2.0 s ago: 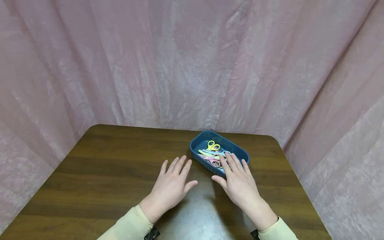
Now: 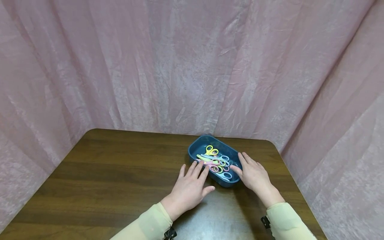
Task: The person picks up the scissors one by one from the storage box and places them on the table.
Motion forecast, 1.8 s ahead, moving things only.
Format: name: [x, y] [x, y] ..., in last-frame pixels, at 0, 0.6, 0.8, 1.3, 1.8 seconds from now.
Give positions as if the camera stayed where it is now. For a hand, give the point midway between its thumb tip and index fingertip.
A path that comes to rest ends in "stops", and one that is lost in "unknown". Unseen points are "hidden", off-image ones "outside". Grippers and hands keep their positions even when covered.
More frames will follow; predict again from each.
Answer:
right hand: [233, 159] [233, 162] [232, 163] [231, 165] [229, 173]

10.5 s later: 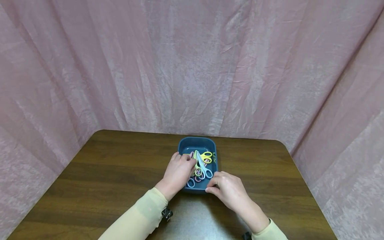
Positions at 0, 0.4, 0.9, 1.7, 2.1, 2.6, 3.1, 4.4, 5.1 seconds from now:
pink scissors: [191, 159] [188, 157] [184, 154] [170, 152] [164, 156] [160, 162] [158, 165] [156, 169] [154, 166]
left hand: [194, 166] [191, 165] [187, 163] [173, 163] [167, 166] [163, 170] [160, 175] [161, 185] [158, 182]

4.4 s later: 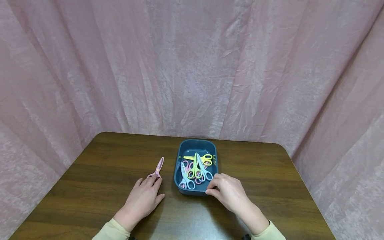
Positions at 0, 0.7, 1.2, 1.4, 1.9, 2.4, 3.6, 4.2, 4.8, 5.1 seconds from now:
pink scissors: [157, 171] [155, 168] [148, 163] [147, 163] [142, 159] [136, 156] [118, 148] [111, 145] [107, 144] [107, 143]
left hand: [162, 187] [159, 183] [154, 176] [152, 175] [147, 170] [141, 165] [126, 157] [118, 154] [115, 152] [115, 152]

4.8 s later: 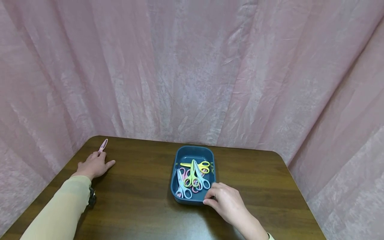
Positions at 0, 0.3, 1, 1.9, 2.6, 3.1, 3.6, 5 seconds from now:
left hand: [109, 157] [108, 157] [107, 155] [109, 148] [123, 151] [137, 157] [149, 161] [182, 178]

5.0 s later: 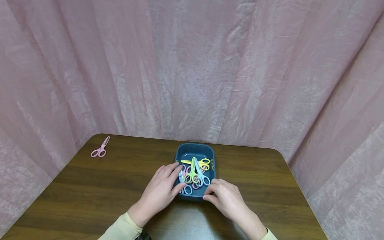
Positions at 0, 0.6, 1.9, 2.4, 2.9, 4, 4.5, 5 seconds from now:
left hand: [182, 175] [189, 179] [189, 181] [190, 179] [191, 177] [196, 179] stops

